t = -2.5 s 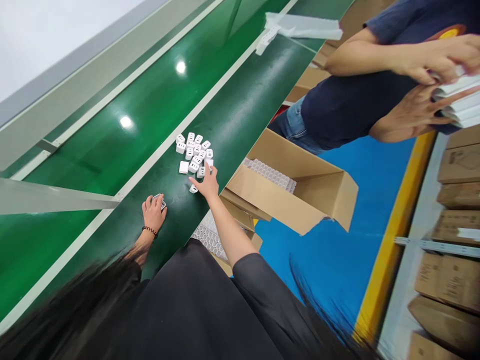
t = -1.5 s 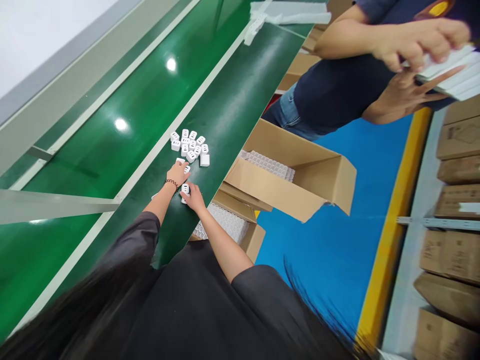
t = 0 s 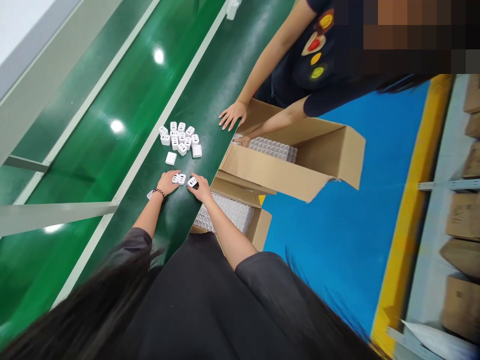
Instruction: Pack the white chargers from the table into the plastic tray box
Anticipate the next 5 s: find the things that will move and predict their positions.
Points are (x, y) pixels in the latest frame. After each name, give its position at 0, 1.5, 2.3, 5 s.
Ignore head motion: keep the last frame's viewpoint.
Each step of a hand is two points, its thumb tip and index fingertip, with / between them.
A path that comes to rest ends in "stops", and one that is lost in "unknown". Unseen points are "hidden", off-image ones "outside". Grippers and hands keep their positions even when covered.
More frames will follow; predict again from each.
bunch of three white chargers: (183, 180) (182, 192) (173, 209) (222, 224)
left hand: (177, 184)/(181, 172) (175, 204)/(184, 183) (171, 200)/(178, 205) (220, 225)/(224, 223)
right hand: (189, 188)/(190, 174) (191, 202)/(188, 188) (193, 210)/(183, 195) (230, 221)/(228, 218)

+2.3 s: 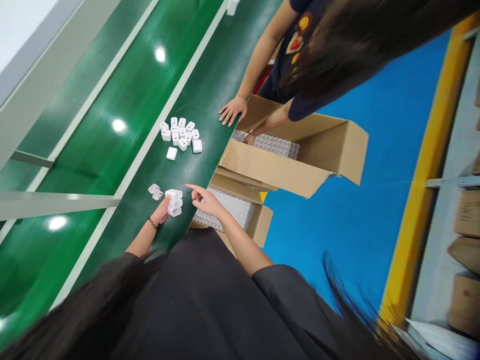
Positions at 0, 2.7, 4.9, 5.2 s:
bunch of three white chargers: (174, 202) (224, 217) hidden hidden
left hand: (172, 192)/(179, 198) (221, 219)/(224, 217) unknown
right hand: (194, 202)/(184, 188) (231, 216)/(229, 213) (212, 201)/(213, 200) (223, 190)/(220, 187)

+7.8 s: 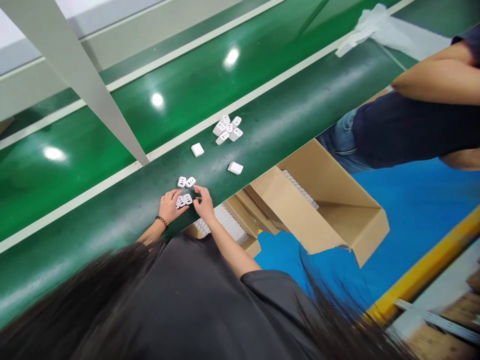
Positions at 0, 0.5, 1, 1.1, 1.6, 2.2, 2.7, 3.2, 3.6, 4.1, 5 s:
bunch of four white chargers: (185, 197) (186, 195) (186, 195) (187, 195) (184, 198) (187, 198) (169, 189) (172, 200) stops
left hand: (187, 205)/(182, 192) (189, 202)/(186, 192) (186, 202)/(183, 191) (185, 202)/(183, 191) (182, 205)/(182, 192) (188, 204)/(187, 191) (163, 178)/(174, 182) (164, 186)/(178, 191) (153, 198)/(150, 191) (177, 206)/(166, 196) (177, 202)/(165, 192)
right hand: (195, 200)/(191, 186) (195, 189)/(182, 179) (198, 200)/(186, 184) (197, 200)/(186, 186) (202, 199)/(188, 184) (198, 201)/(187, 190) (200, 204)/(192, 192) (177, 209)/(171, 191) (179, 202)/(163, 196) (188, 211)/(188, 200) (194, 216)/(195, 205)

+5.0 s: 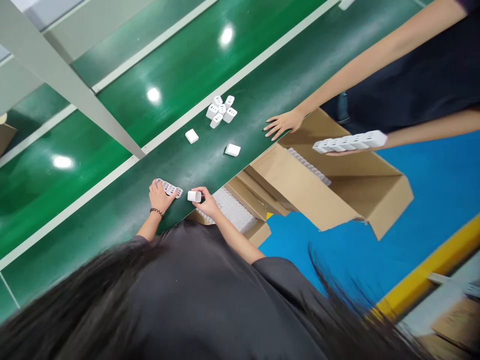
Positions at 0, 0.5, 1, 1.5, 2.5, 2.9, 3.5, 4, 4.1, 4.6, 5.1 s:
bunch of four white chargers: (169, 188) (172, 191) (172, 190) (180, 205) (182, 202) (181, 199) (176, 201) stops
left hand: (175, 191)/(163, 183) (176, 191)/(162, 184) (168, 191)/(163, 187) (178, 202)/(170, 193) (170, 200)/(172, 195) (175, 193)/(174, 191) (171, 199)/(169, 200) (169, 200)/(170, 196) (170, 201)/(169, 196) (182, 205)/(172, 195) (174, 199)/(168, 194)
right hand: (193, 202)/(193, 192) (186, 199)/(184, 191) (180, 197)/(181, 187) (180, 194)/(180, 183) (188, 212)/(188, 209) (186, 208)/(182, 206) (181, 212)/(177, 210) (183, 205)/(179, 201) (183, 204)/(179, 202) (192, 196)/(185, 192) (192, 203)/(184, 198)

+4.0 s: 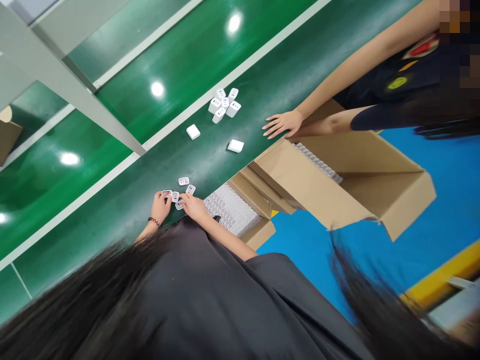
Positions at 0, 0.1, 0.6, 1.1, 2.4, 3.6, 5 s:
bunch of four white chargers: (176, 197) (176, 197) (177, 196) (174, 195) (173, 196) (173, 202) (251, 218)
left hand: (170, 197)/(170, 193) (170, 198)/(170, 193) (182, 202)/(173, 192) (174, 196)/(169, 192) (175, 198)/(166, 194) (167, 203)/(166, 202) (173, 191)/(173, 192)
right hand: (183, 202)/(179, 198) (183, 202)/(180, 199) (191, 193)/(186, 189) (192, 200)/(185, 195) (184, 201)/(189, 207) (181, 200)/(181, 190) (271, 206)/(235, 187)

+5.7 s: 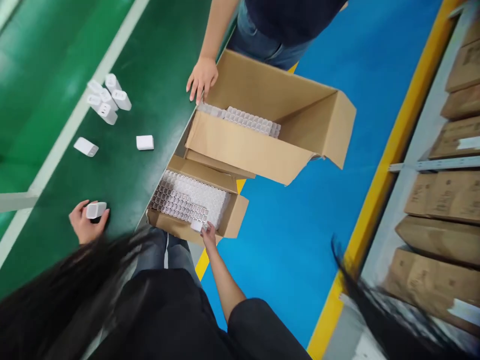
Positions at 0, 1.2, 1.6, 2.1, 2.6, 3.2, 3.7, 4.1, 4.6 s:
white charger: (95, 210) (97, 210) (95, 213) (91, 216) stops
white charger: (145, 142) (145, 142) (128, 170) (116, 214) stops
white charger: (85, 147) (85, 147) (85, 147) (85, 147) (85, 147) (85, 147) (85, 147) (85, 147) (87, 161)
left hand: (107, 209)/(96, 202) (107, 211)/(100, 205) (105, 214)/(97, 206) (101, 218)/(96, 208) (99, 218)/(95, 207) (100, 218)/(97, 208) (98, 219)/(95, 208) (104, 221)/(91, 207) (108, 220)/(95, 209)
right hand: (201, 222)/(205, 219) (164, 167)/(169, 152) (117, 179)/(117, 167) (107, 225)/(98, 206) (108, 223)/(103, 209) (112, 228)/(102, 217) (108, 225)/(100, 211) (110, 211)/(91, 198) (82, 171)/(84, 158)

